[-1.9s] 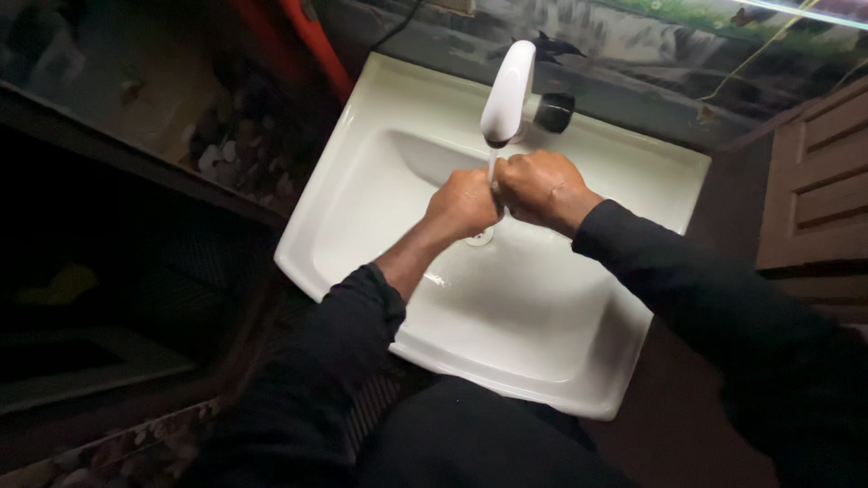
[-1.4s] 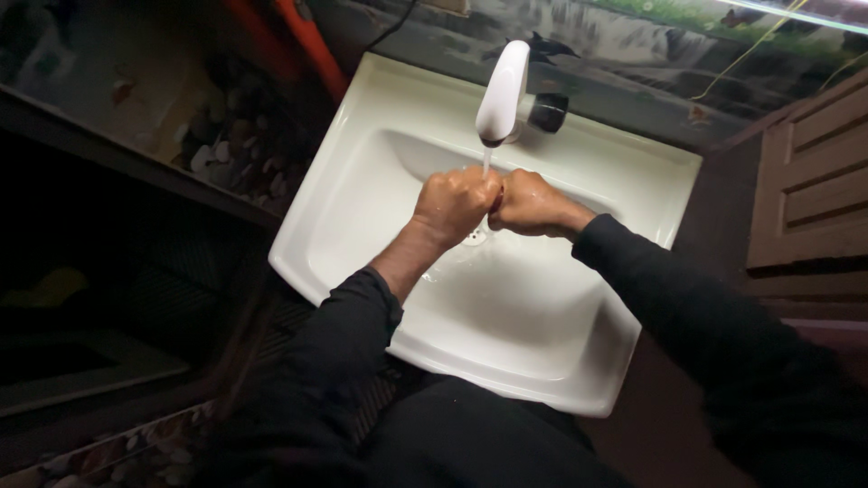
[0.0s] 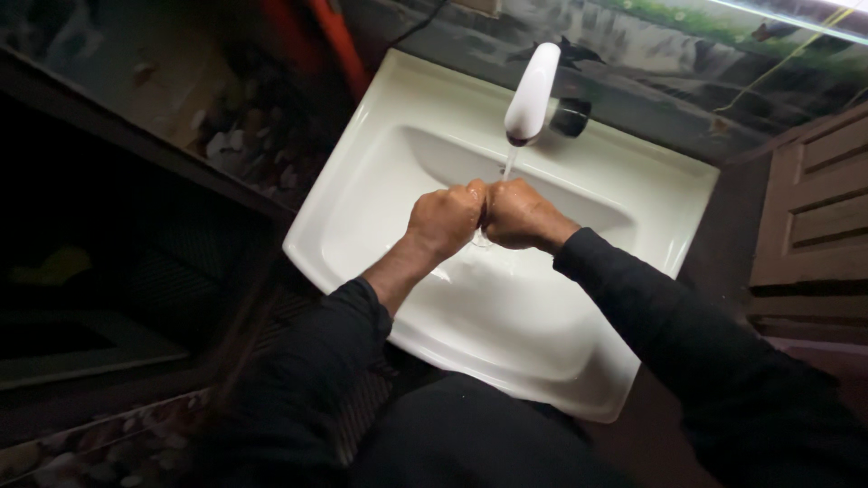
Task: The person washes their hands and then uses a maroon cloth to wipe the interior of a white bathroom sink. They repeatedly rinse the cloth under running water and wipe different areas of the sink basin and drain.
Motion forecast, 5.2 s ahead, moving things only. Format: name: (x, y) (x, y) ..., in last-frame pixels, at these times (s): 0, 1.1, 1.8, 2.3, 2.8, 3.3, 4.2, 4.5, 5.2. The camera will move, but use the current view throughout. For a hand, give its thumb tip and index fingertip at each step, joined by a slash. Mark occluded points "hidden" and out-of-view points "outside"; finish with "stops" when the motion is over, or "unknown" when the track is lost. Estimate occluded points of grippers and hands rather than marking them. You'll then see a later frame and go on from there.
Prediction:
maroon cloth: hidden (506, 189) (518, 187) (507, 193) (386, 219) (356, 240) (389, 242) (398, 237) (449, 280)
left hand: (475, 202)/(472, 201) (518, 198)/(513, 220) (531, 206)/(516, 189) (507, 193)/(497, 189) (396, 223)/(390, 239) (364, 234)/(368, 245) (398, 244)/(398, 250) (404, 237)/(407, 248) (436, 240)/(466, 280)
right hand: (491, 222)/(486, 215) (540, 150)/(518, 152) (522, 146)/(510, 135) (517, 151)/(508, 140) (523, 193)/(513, 182) (519, 155)/(503, 165) (536, 162)/(515, 169) (521, 151)/(496, 156) (466, 230)/(443, 211)

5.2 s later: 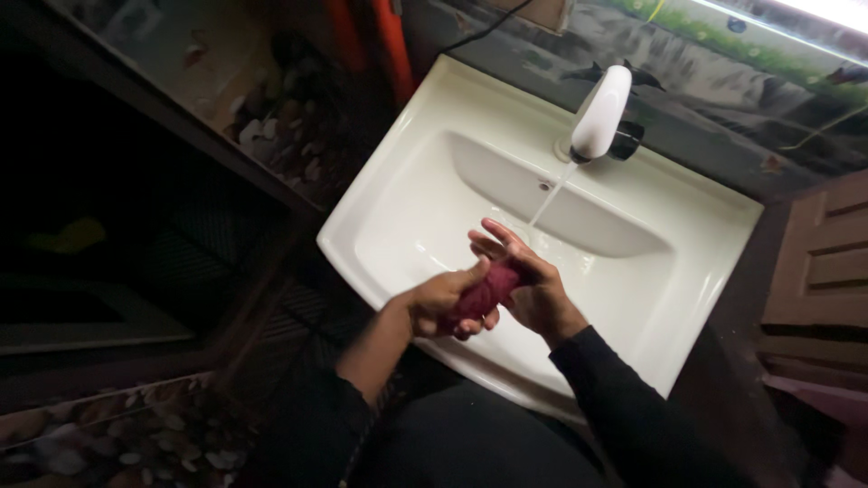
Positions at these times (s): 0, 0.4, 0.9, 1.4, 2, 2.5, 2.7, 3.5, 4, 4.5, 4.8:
maroon cloth: (486, 293) (468, 294) (464, 254) (462, 229) (461, 161) (378, 164) (330, 244) (367, 147) (363, 284) (463, 187) (399, 235)
left hand: (476, 251)/(500, 295) (464, 289)/(485, 288) (480, 263)/(467, 258) (459, 279)/(446, 229) (404, 262)/(403, 274) (376, 262)/(366, 238) (338, 269)/(310, 255) (299, 262)/(296, 253) (316, 241)/(317, 226) (369, 239)/(374, 213) (365, 238)/(372, 214)
right hand: (513, 246)/(485, 223) (491, 242)/(469, 224) (481, 209)/(471, 213) (447, 242)/(450, 228) (458, 179)/(484, 141) (402, 197)/(382, 163) (363, 266)/(337, 249) (380, 171)/(364, 138) (394, 291)/(364, 270) (460, 198)/(478, 173) (411, 244)/(408, 234)

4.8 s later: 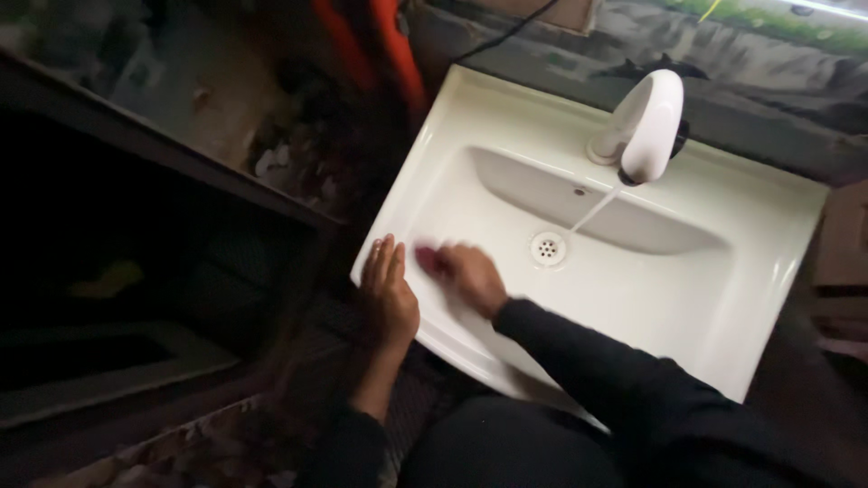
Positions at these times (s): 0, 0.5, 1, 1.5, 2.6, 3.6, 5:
maroon cloth: (430, 260) (508, 225) (505, 233) (507, 235) (576, 267) (547, 254) hidden
left hand: (398, 270)/(402, 245) (395, 269)/(403, 248) (394, 272)/(403, 252) (391, 271)/(402, 256) (394, 272)/(406, 267) stops
right hand: (444, 268)/(439, 258) (519, 239)/(521, 225) (495, 269)/(518, 221) (512, 263)/(514, 225) (587, 263)/(587, 253) (557, 267)/(559, 249) (541, 256)/(543, 257)

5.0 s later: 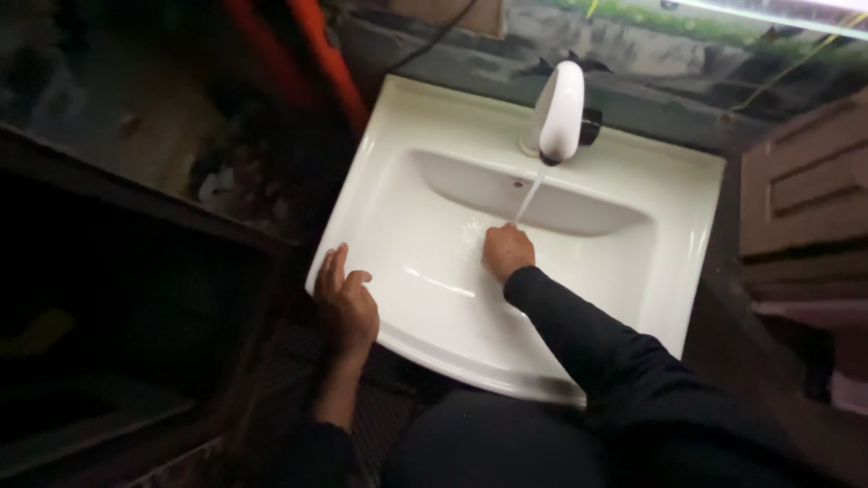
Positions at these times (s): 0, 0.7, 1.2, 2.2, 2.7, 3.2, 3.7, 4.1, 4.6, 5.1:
maroon cloth: hidden (476, 233) (466, 246) (499, 263) (492, 256) (479, 247) (476, 245) (480, 242) (438, 258) (575, 287)
left hand: (355, 276)/(365, 276) (354, 280)/(362, 278) (357, 280)/(366, 279) (354, 281)/(365, 281) (355, 284)/(367, 281) (356, 281)/(366, 278) (355, 282)/(365, 282) (358, 282)/(370, 282) (354, 279)/(363, 280) (423, 305)/(411, 305)
right hand: (497, 244)/(499, 244) (478, 240)/(473, 232) (464, 237)/(467, 252) (512, 270)/(505, 258) (494, 256)/(497, 250) (475, 247)/(486, 247) (474, 245)/(486, 246) (471, 247)/(487, 243) (445, 264)/(437, 248) (582, 290)/(583, 287)

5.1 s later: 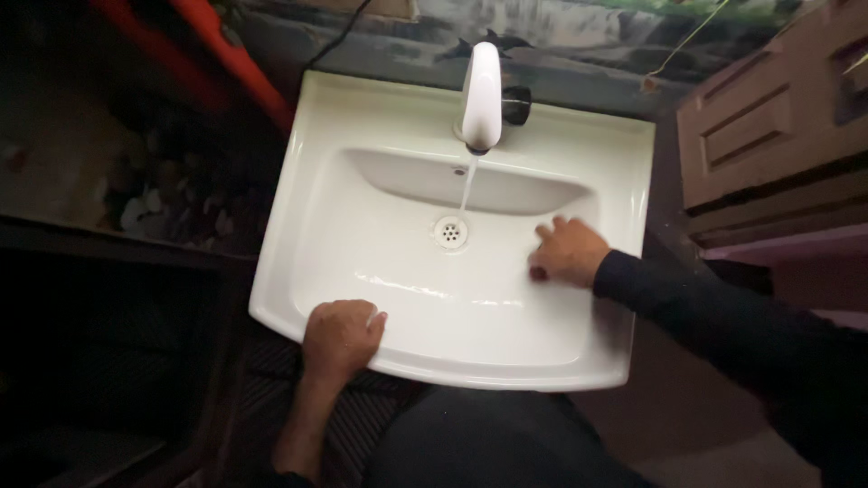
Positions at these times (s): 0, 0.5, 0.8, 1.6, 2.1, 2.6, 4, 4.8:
maroon cloth: (538, 272) (561, 242) (571, 225) (596, 181) (571, 125) (466, 156) (498, 157) (523, 124)
left hand: (385, 317)/(373, 317) (439, 339)/(422, 336) (436, 332)/(420, 330) (435, 325)/(417, 335) (431, 319)/(419, 329) (430, 321)/(420, 330) (429, 317)/(420, 323) (429, 318)/(420, 322)
right hand: (545, 274)/(546, 271) (573, 249)/(564, 244) (562, 310)/(561, 306) (596, 196)/(616, 166) (578, 139)/(578, 114) (477, 177)/(471, 155) (498, 132)/(493, 136) (511, 150)/(524, 86)

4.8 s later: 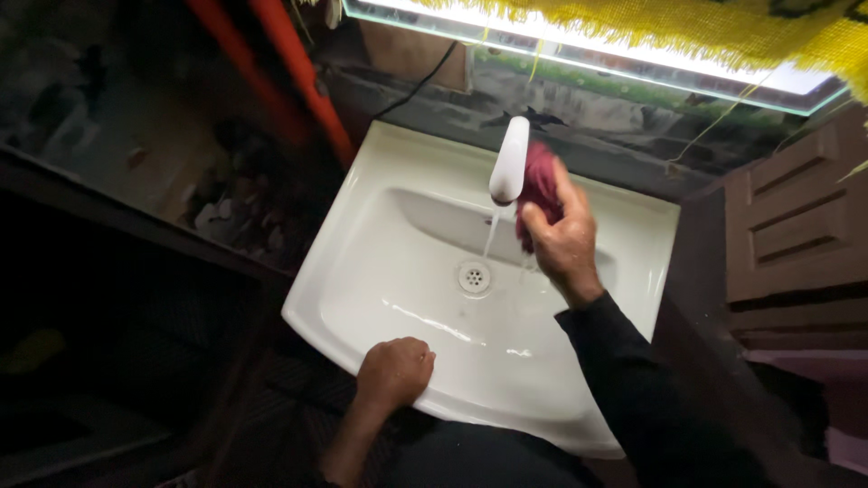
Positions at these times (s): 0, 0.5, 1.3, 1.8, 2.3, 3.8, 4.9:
maroon cloth: (538, 192) (507, 215) (487, 274) (471, 312) hidden (489, 277) (653, 236)
left hand: (431, 355)/(422, 359) (430, 355)/(420, 360) (472, 292)/(457, 274) (496, 303)/(498, 300) (492, 254)/(486, 246) (474, 287)/(478, 257) (478, 304)/(475, 289)
right hand: (525, 213)/(543, 162) (511, 239)/(514, 199) (501, 256)/(491, 250) (500, 287)/(469, 259) (501, 260)/(496, 248) (487, 292)/(489, 282) (634, 262)/(657, 235)

